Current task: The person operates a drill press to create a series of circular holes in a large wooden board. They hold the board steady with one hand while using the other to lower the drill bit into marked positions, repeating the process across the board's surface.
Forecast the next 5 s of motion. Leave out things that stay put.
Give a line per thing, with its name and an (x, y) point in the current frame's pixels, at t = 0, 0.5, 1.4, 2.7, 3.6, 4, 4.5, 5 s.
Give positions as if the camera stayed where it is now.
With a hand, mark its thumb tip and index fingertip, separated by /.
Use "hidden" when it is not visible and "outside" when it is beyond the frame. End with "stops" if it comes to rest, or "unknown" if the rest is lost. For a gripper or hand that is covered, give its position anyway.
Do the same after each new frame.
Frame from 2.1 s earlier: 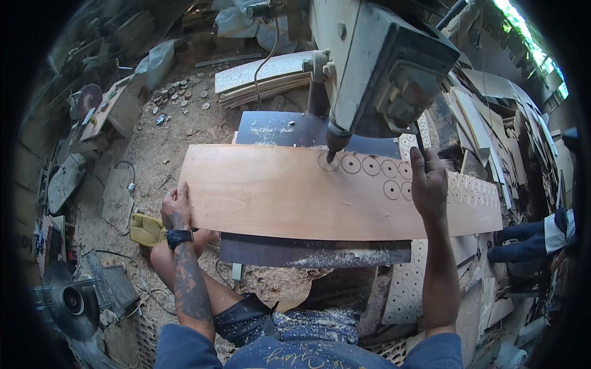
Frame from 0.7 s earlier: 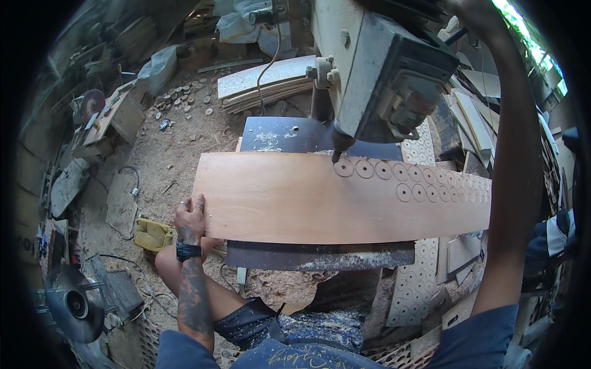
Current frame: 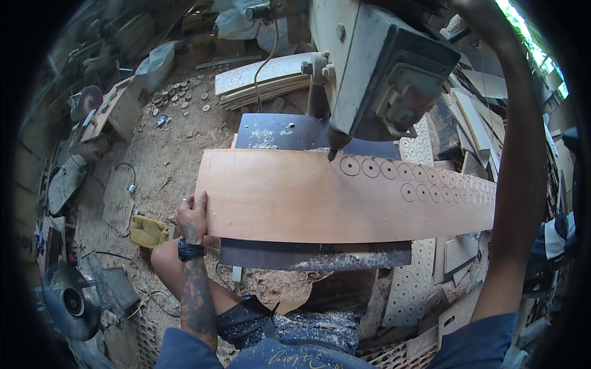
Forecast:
long plywood board with circular cuts: (358, 197) (359, 198) (359, 197) (358, 198) (368, 198) (373, 199) stops
black drill press feed lever: (452, 11) (458, 13) (435, 140) (404, 149) (450, 10) (452, 13) (455, 14) (460, 89)
left hand: (204, 192)/(196, 199) (205, 191)/(198, 198) (205, 192)/(196, 199) (205, 193)/(197, 200) (219, 197)/(210, 199) stops
right hand: outside/(456, 7) outside/(464, 18) (429, 149)/(441, 157) (394, 140)/(395, 150) outside/(445, 2) outside/(449, 5) outside/(451, 9) (451, 73)/(475, 85)

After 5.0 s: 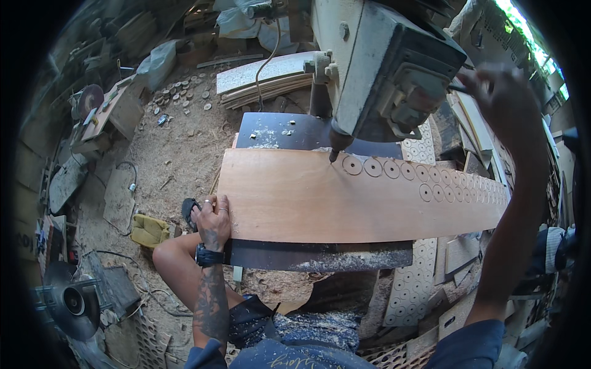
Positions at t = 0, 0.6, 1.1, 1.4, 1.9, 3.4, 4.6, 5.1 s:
long plywood board with circular cuts: (377, 198) (376, 198) (377, 199) (376, 199) (375, 200) (326, 180) (324, 175) (324, 174)
black drill press feed lever: (464, 89) (437, 138) (422, 142) (416, 150) (407, 151) (454, 12) (467, 80) (440, 135)
left hand: (222, 196)/(215, 198) (222, 196)/(219, 201) (221, 195)/(221, 201) (221, 196)/(220, 201) (221, 196)/(220, 201) (153, 176)/(149, 174) (153, 167)/(150, 167) (152, 168)/(152, 174)
right hand: (455, 73)/(479, 85) (433, 146)/(443, 158) (412, 143)/(413, 166) (405, 144)/(408, 163) (399, 140)/(398, 152) (450, 1)/(449, 2) (447, 45)/(470, 60) (443, 146)/(447, 153)

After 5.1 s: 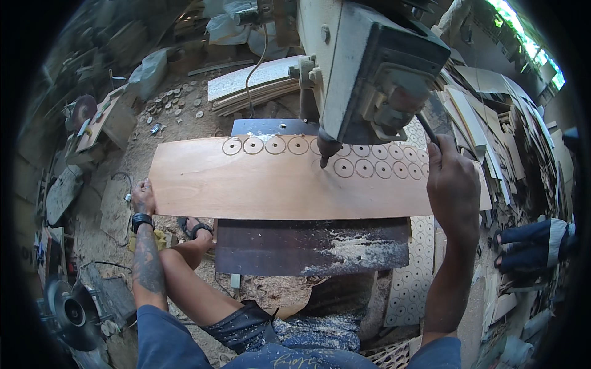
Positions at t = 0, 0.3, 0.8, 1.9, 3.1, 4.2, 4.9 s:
long plywood board with circular cuts: (317, 177) (318, 177) (318, 177) (322, 180) (335, 179) stops
black drill press feed lever: (429, 133) (421, 139) (409, 152) (448, 5) (460, 79) (402, 154) (423, 140)
left hand: (146, 178)/(146, 184) (146, 179)/(146, 185) (147, 180)/(146, 185) (157, 183)/(150, 191) (169, 182)/(161, 191) stops
right hand: (433, 144)/(437, 151) (417, 146)/(419, 159) (396, 144)/(398, 167) outside/(452, 3) (445, 52)/(464, 68) (394, 149)/(394, 170) (414, 158)/(427, 161)

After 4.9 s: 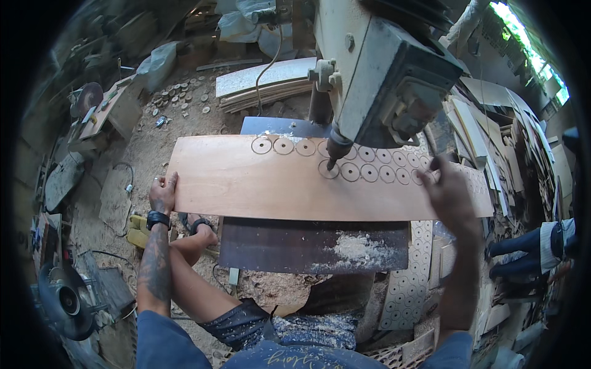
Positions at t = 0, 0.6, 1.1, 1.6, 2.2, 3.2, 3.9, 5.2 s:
long plywood board with circular cuts: (339, 179) (353, 181) (352, 182) (351, 182) (352, 181) (352, 182) (353, 181) (366, 180)
black drill press feed lever: (428, 148) (457, 18) (459, 23) (471, 77) (434, 144) (405, 159) (456, 117) (456, 16)
left hand: (175, 173)/(166, 182) (194, 175)/(182, 181) (193, 173)/(182, 180) (194, 173)/(181, 180) (194, 172)/(181, 179) (193, 172)/(181, 180) (194, 171)/(182, 178) (212, 176)/(198, 180)
right hand: (419, 164)/(431, 168) (444, 1)/(449, 11) outside/(446, 12) (451, 44)/(462, 51) (431, 155)/(431, 166) (396, 149)/(396, 162) (460, 116)/(467, 111) (447, 6)/(456, 22)

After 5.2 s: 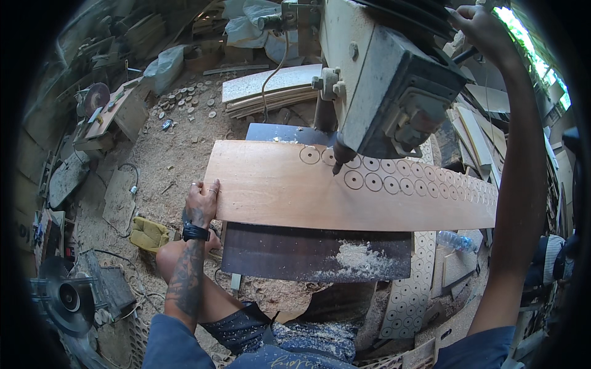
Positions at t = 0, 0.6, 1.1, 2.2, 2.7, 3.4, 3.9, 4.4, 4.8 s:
long plywood board with circular cuts: (369, 189) (371, 189) (370, 189) (370, 189) (373, 192) (382, 193) stops
black drill press feed lever: (461, 23) (440, 150) (426, 156) (409, 161) (459, 25) (457, 31) (459, 35) (451, 133) (437, 158)
left hand: (216, 181)/(203, 185) (217, 180)/(203, 186) (217, 179)/(202, 186) (216, 179)/(203, 183) (227, 187)/(218, 178) (241, 189)/(227, 179) (244, 189)/(228, 178) (242, 186)/(229, 178) (235, 183)/(225, 179)
right hand: (451, 13)/(461, 30) (448, 166)/(447, 163) (413, 156)/(419, 180) (398, 156)/(401, 167) (453, 17)/(466, 29) (448, 20)/(462, 34) (458, 31)/(469, 46) (458, 143)/(466, 155) (434, 170)/(442, 178)

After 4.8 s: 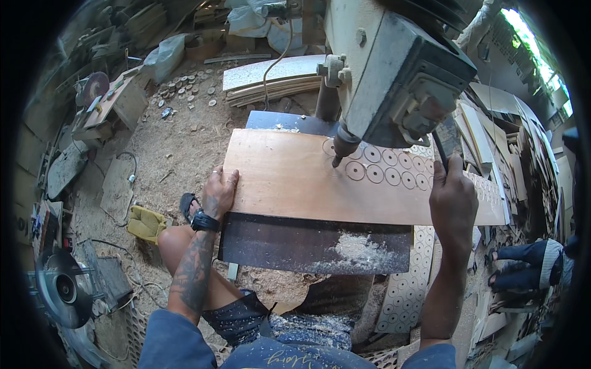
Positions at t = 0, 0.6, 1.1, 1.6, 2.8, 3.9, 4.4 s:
long plywood board with circular cuts: (383, 184) (384, 183) (384, 184) (385, 183) (394, 204) stops
black drill press feed lever: (441, 151) (423, 156) (412, 157) (442, 136) (468, 19) (447, 139) (429, 151)
left hand: (235, 171)/(224, 167) (233, 169)/(224, 168) (232, 169)/(221, 166) (233, 168)/(221, 166) (257, 204)/(235, 191) (246, 198)/(238, 189) (243, 197)/(238, 197)
right hand: (438, 163)/(445, 172) (411, 148)/(413, 171) (402, 145)/(402, 160) (430, 154)/(445, 154) (456, 5)/(459, 10) (449, 143)/(449, 147) (425, 157)/(417, 174)

